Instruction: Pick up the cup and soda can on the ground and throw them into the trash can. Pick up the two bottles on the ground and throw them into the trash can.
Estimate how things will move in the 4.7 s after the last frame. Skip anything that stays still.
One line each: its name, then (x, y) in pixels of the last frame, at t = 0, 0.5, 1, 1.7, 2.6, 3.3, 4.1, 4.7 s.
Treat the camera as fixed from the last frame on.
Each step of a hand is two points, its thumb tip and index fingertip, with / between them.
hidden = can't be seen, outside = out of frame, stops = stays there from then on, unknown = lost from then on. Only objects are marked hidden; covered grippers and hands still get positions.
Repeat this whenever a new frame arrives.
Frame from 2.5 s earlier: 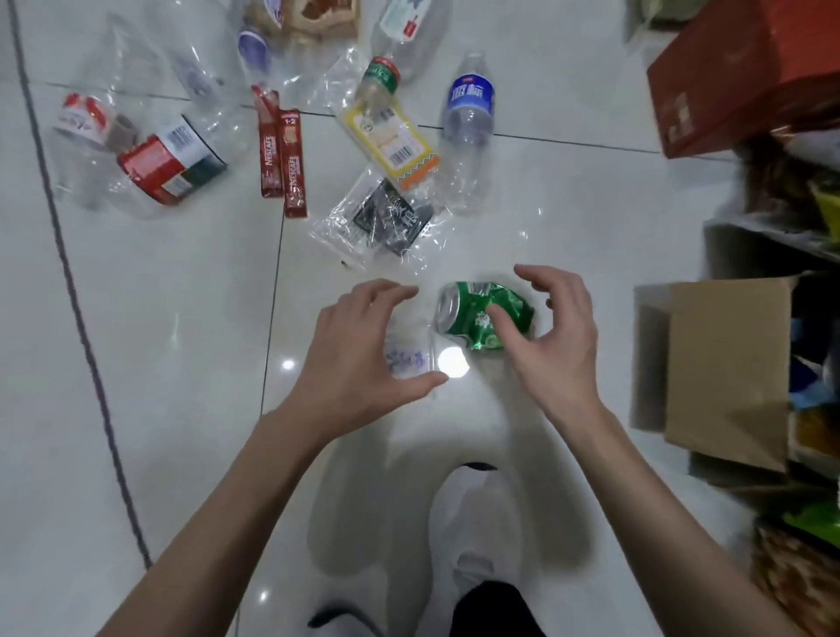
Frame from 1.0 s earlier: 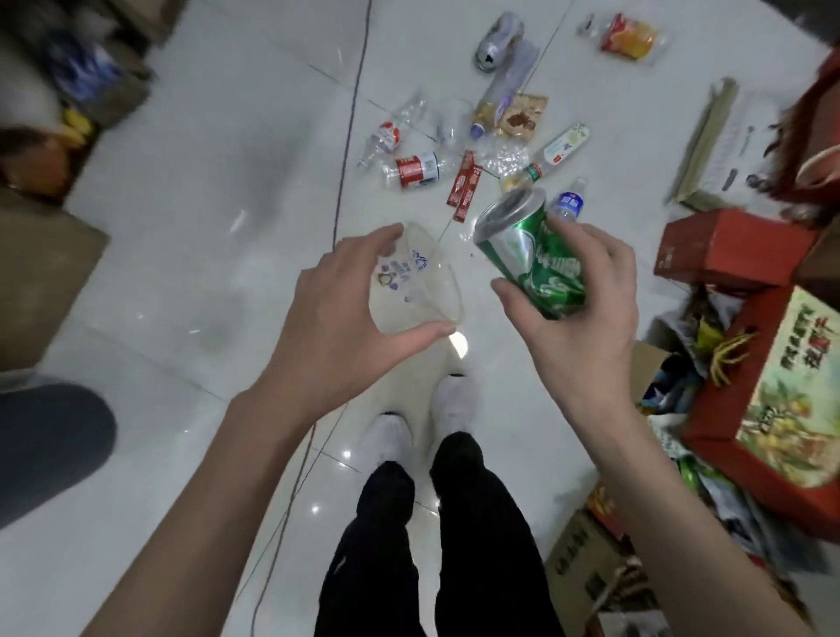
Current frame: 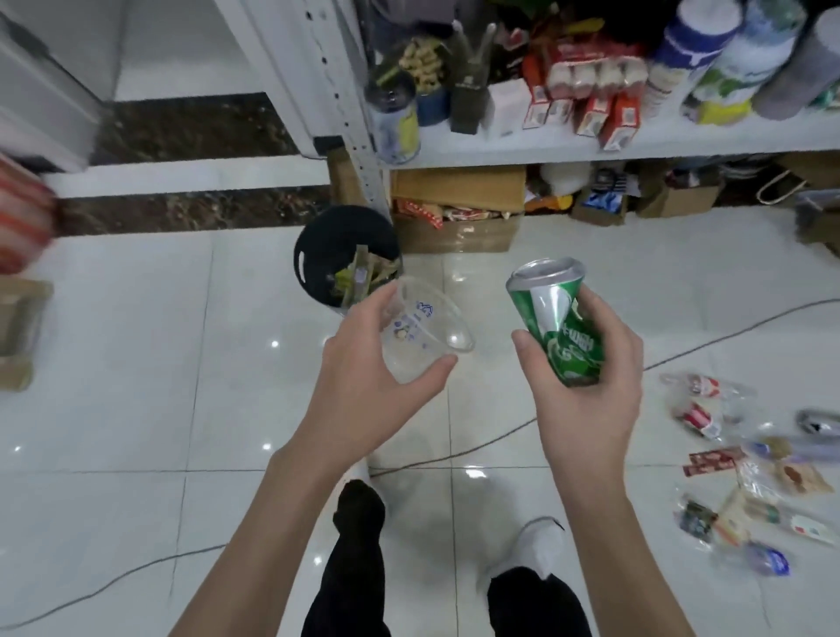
clear plastic cup with blue pattern: (423, 328) (239, 241) (279, 194) hidden hidden hidden hidden hidden
dented green soda can: (559, 322) (306, 216) (301, 174) (287, 191) hidden hidden hidden hidden
left hand: (454, 359)/(406, 283) (239, 238)/(203, 198) (260, 185)/(225, 167) (235, 169)/(219, 147) (534, 211)/(523, 138) outside outside (805, 466)/(817, 450)
right hand: (522, 338)/(582, 288) (302, 239)/(343, 200) (301, 192)/(340, 170) (312, 176)/(342, 153) (671, 316)/(763, 292) outside outside (839, 573)/outside

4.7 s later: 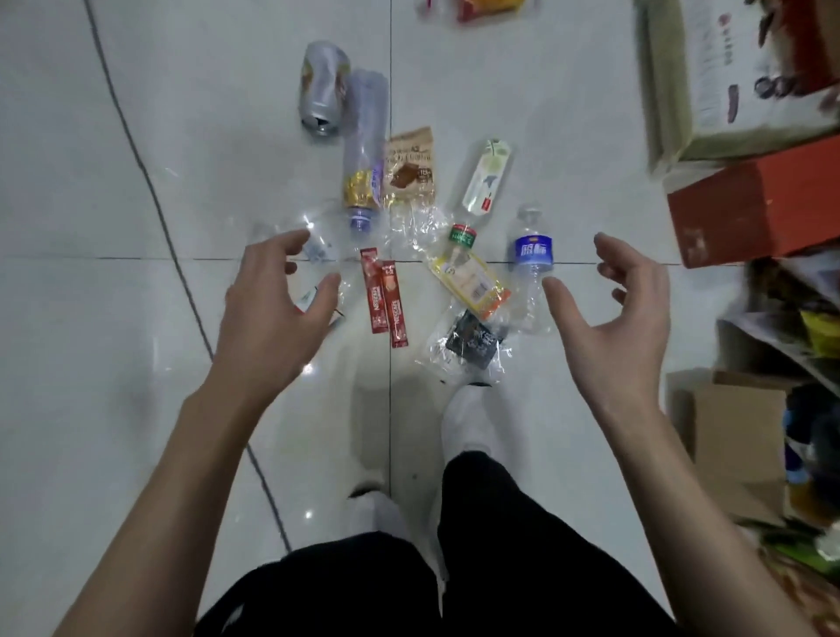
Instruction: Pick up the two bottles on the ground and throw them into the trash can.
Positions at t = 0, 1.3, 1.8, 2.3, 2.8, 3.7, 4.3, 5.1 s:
water bottle with red and dark green label: (322, 302) (334, 300) outside hidden hidden hidden outside outside
clear bottle with blue label: (532, 267) (577, 223) hidden hidden hidden hidden hidden outside
left hand: (335, 273)/(305, 226) (370, 304)/(321, 241) unknown
right hand: (551, 279)/(595, 239) (549, 272)/(609, 228) unknown

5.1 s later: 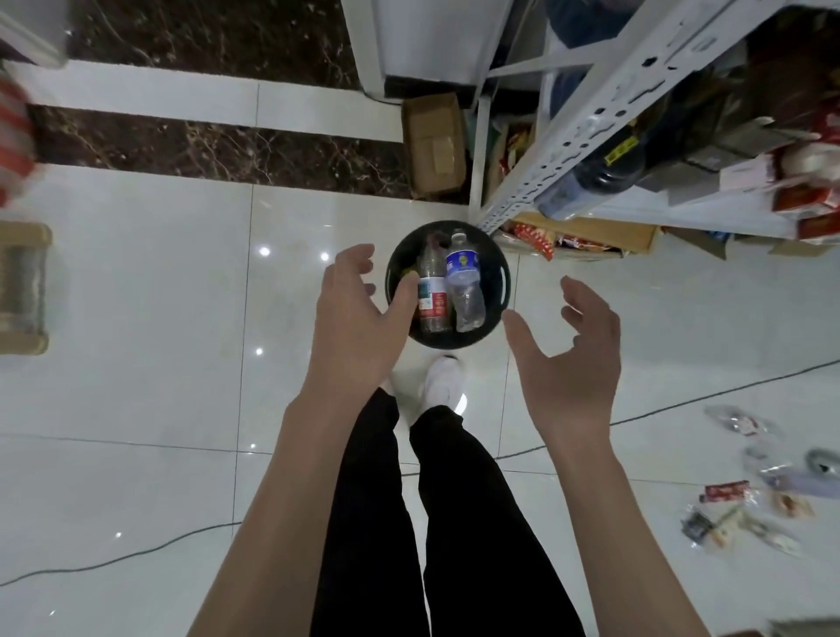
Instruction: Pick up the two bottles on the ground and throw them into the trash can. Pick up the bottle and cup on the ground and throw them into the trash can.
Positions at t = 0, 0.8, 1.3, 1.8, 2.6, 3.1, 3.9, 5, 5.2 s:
left hand: (412, 270)/(368, 241) (471, 248)/(404, 144) unknown
right hand: (512, 309)/(564, 274) (720, 319)/(830, 248) unknown

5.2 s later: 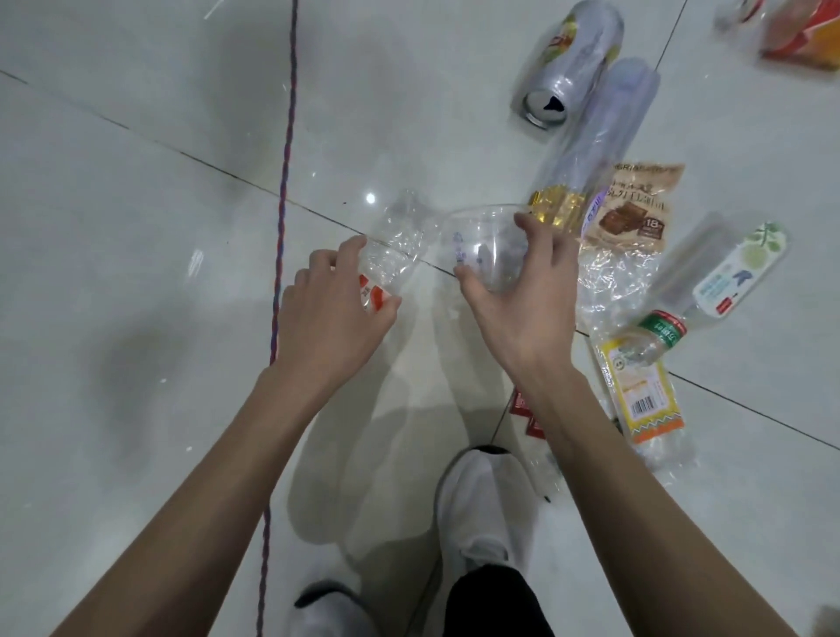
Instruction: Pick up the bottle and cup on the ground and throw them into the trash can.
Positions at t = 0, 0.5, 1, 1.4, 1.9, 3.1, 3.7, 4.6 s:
crumpled clear bottle with red and white label: (374, 280) (321, 273) hidden hidden hidden hidden hidden hidden
left hand: (395, 297)/(362, 240) (349, 278)/(291, 216) unknown
right hand: (460, 264)/(515, 218) (465, 275)/(544, 208) unknown

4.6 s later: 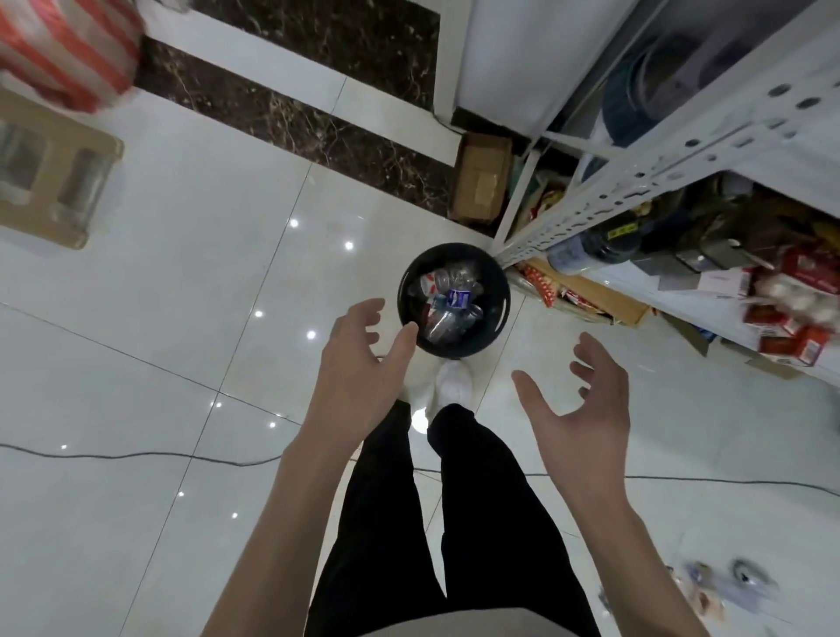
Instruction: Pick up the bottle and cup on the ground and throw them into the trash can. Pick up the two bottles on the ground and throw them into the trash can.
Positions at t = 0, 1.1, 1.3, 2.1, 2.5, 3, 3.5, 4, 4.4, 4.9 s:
left hand: (410, 322)/(383, 295) (664, 633)/(682, 524) outside outside outside outside outside outside (741, 624)/(756, 615) (714, 601)/(738, 594)
right hand: (519, 375)/(581, 335) outside outside outside outside outside outside outside outside (695, 628)/outside

